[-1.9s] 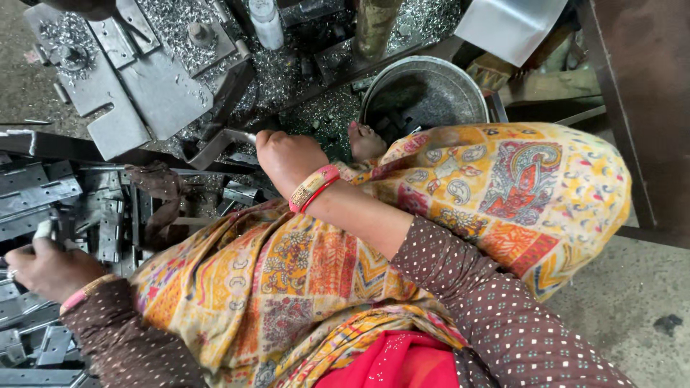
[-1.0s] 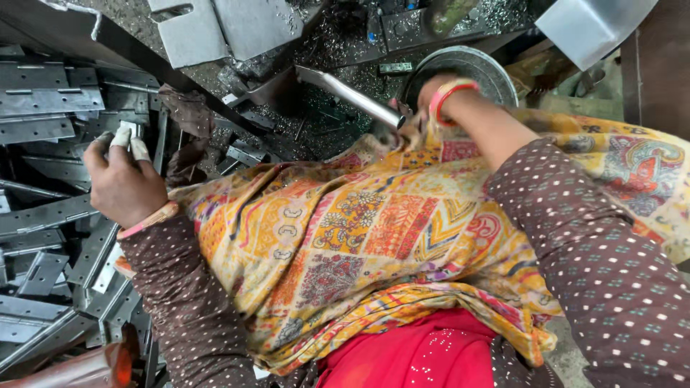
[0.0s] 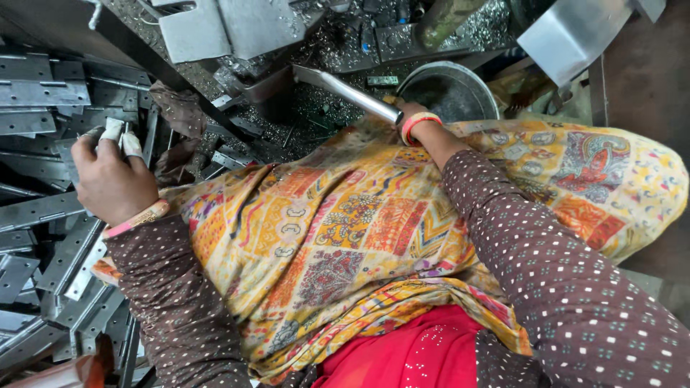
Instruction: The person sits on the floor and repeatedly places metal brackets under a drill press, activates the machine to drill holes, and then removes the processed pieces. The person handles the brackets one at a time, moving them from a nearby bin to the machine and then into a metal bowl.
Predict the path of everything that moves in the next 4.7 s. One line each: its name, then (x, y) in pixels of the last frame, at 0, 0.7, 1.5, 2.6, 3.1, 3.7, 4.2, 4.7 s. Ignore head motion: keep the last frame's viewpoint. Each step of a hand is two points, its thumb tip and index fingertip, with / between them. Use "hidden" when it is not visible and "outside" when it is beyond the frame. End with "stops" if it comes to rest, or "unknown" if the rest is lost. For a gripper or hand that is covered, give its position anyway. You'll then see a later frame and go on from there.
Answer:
bent metal drill press lever: (328, 82) (328, 82) (331, 86) (273, 127) stops
steel hinge bracket: (122, 137) (129, 132) (72, 147) hidden hidden hidden hidden hidden
left hand: (127, 154)/(116, 143) (137, 151)/(122, 139) (73, 136)/(45, 135) (20, 203)/outside unknown
right hand: (392, 123)/(396, 109) (404, 128)/(412, 119) (332, 97)/(338, 72) (403, 150)/(389, 144) (348, 180)/(353, 157) (344, 146)/(341, 142) (346, 180)/(338, 183) (331, 174)/(318, 182)

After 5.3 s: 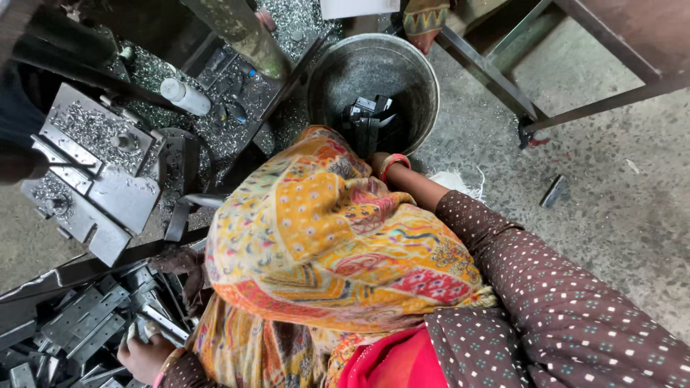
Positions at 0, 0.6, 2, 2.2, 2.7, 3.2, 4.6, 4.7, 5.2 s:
bent metal drill press lever: (201, 199) (201, 199) (201, 199) (201, 199) (201, 199) (201, 199) (233, 146) stops
steel hinge bracket: hidden hidden hidden hidden hidden hidden (134, 261) (118, 228) (126, 144)
left hand: (150, 326)/(136, 336) (151, 325)/(136, 330) (161, 321)/(148, 331) (162, 318)/(148, 326) (171, 266)/(156, 269) (183, 273)/(168, 275) (127, 260)/(82, 273) (97, 233)/(47, 235) (166, 149)/(154, 159)
right hand: (359, 170)/(361, 173) (355, 162)/(358, 172) (442, 62)/(409, 93) (480, 52)/(428, 100) (443, 124)/(373, 143) (146, 185)/(128, 165) (256, 153)/(275, 139) stops

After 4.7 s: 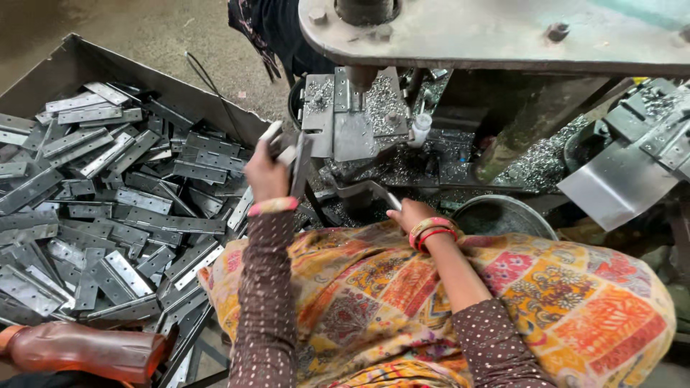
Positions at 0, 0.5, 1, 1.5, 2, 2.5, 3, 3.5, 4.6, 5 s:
bent metal drill press lever: (386, 196) (384, 197) (387, 202) (389, 209) (387, 193) (388, 197) (386, 205) (390, 211) (387, 190) (388, 188)
steel hinge bracket: (299, 164) (350, 136) (348, 118) (353, 116) (354, 109) (351, 105) (351, 102) (351, 105) (348, 114) (325, 128)
left hand: (286, 153)/(273, 127) (364, 160)/(346, 155) (354, 150)/(345, 146) (354, 142)/(346, 139) (355, 140)/(350, 136) (352, 136)/(347, 135) (348, 128)/(345, 131) (348, 128)/(346, 128) (340, 132)/(333, 128) (338, 144)/(324, 139)
right hand: (389, 213)/(403, 218) (385, 215)/(400, 215) (392, 225)/(405, 231) (394, 224)/(405, 227) (390, 215)/(403, 215) (390, 215)/(404, 214) (389, 221)/(403, 221) (394, 226)/(405, 227) (395, 195)/(406, 185) (395, 196)/(405, 186)

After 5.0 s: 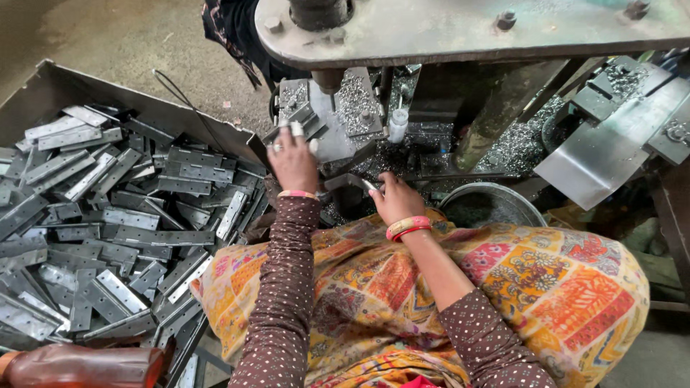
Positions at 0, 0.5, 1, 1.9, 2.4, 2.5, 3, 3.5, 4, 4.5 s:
bent metal drill press lever: (364, 184) (363, 186) (369, 188) (372, 194) (371, 204) (370, 196) (370, 204) (370, 208) (373, 198) (385, 201)
steel hinge bracket: (299, 127) (294, 128) (323, 133) (320, 119) (321, 118) (322, 118) (317, 112) (323, 107) (322, 101) (313, 92)
left hand: (313, 143)/(298, 138) (292, 143)/(275, 133) (335, 158)/(327, 155) (327, 149)/(323, 153) (327, 149)/(321, 147) (330, 154)/(322, 152) (327, 157)/(322, 152) (333, 143)/(329, 142) (326, 136)/(326, 140) (314, 150)/(313, 142)
right hand: (372, 192)/(382, 181) (370, 199)/(383, 196) (371, 209)/(388, 204) (376, 216)/(391, 213) (373, 215)/(388, 214) (372, 215)/(387, 212) (374, 220)/(387, 218) (375, 221)/(386, 219) (377, 218)/(390, 209) (383, 220)/(398, 207)

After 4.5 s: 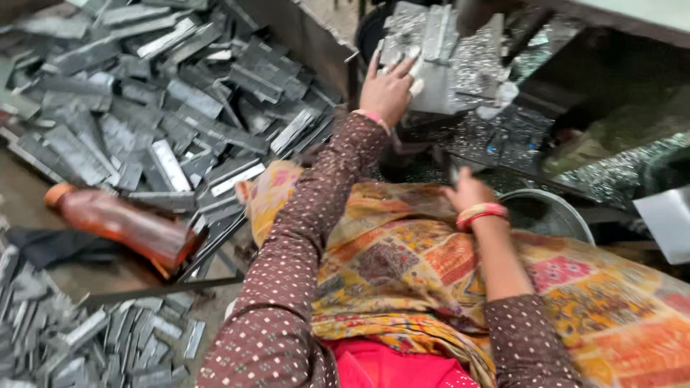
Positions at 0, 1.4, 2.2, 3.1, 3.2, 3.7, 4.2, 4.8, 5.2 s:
bent metal drill press lever: (451, 170) (445, 148) (441, 147) (439, 159) (439, 155) (434, 163) (430, 165) (432, 161) (445, 146)
steel hinge bracket: (292, 130) (302, 100) (429, 81) (433, 64) (435, 56) (433, 52) (440, 31) (434, 18) (432, 60)
left hand: (406, 89)/(408, 79) (301, 112)/(304, 102) (428, 119)/(414, 98) (423, 96)/(417, 94) (424, 87)/(417, 88) (422, 95)/(417, 86) (428, 82)/(422, 77) (422, 67)/(416, 77) (419, 105)/(410, 105)
right hand: (441, 189)/(461, 182) (442, 160)/(460, 161) (435, 161)/(454, 159) (436, 179)/(448, 181) (436, 178)/(449, 179) (430, 178)/(442, 183) (427, 184)/(437, 190) (427, 182)/(439, 187) (451, 150)/(464, 151)

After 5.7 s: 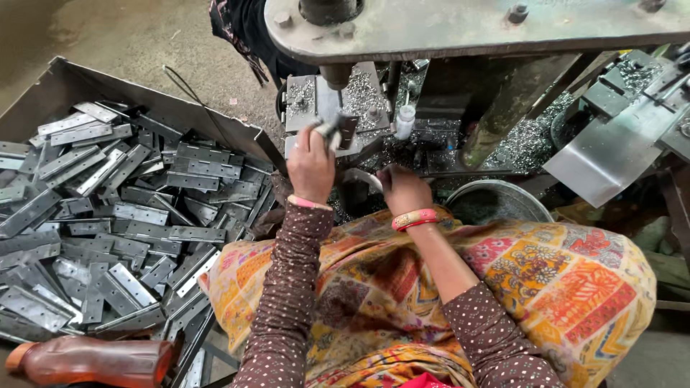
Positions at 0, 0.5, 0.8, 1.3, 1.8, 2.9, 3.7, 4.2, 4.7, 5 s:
bent metal drill press lever: (369, 179) (367, 179) (374, 183) (377, 199) (376, 196) (377, 185) (377, 189) (391, 198) (355, 192) (354, 193)
steel hinge bracket: (341, 130) (315, 123) (335, 126) (336, 127) (336, 121) (337, 110) (338, 96) stops
left hand: (329, 143)/(326, 136) (320, 142)/(301, 132) (344, 157)/(335, 151) (343, 154)/(335, 147) (340, 152)/(333, 148) (342, 147)/(336, 144) (336, 128)/(333, 133) (331, 147)/(328, 145) (205, 195)/(190, 198) (195, 190)/(166, 199)
right hand: (381, 174)/(390, 178) (377, 179)/(387, 182) (376, 195)/(393, 195) (394, 207)/(402, 217) (395, 225)/(398, 211) (394, 204)/(399, 197) (387, 206)/(397, 199) (390, 213)/(403, 210) (373, 195)/(381, 192) (368, 194)/(376, 191)

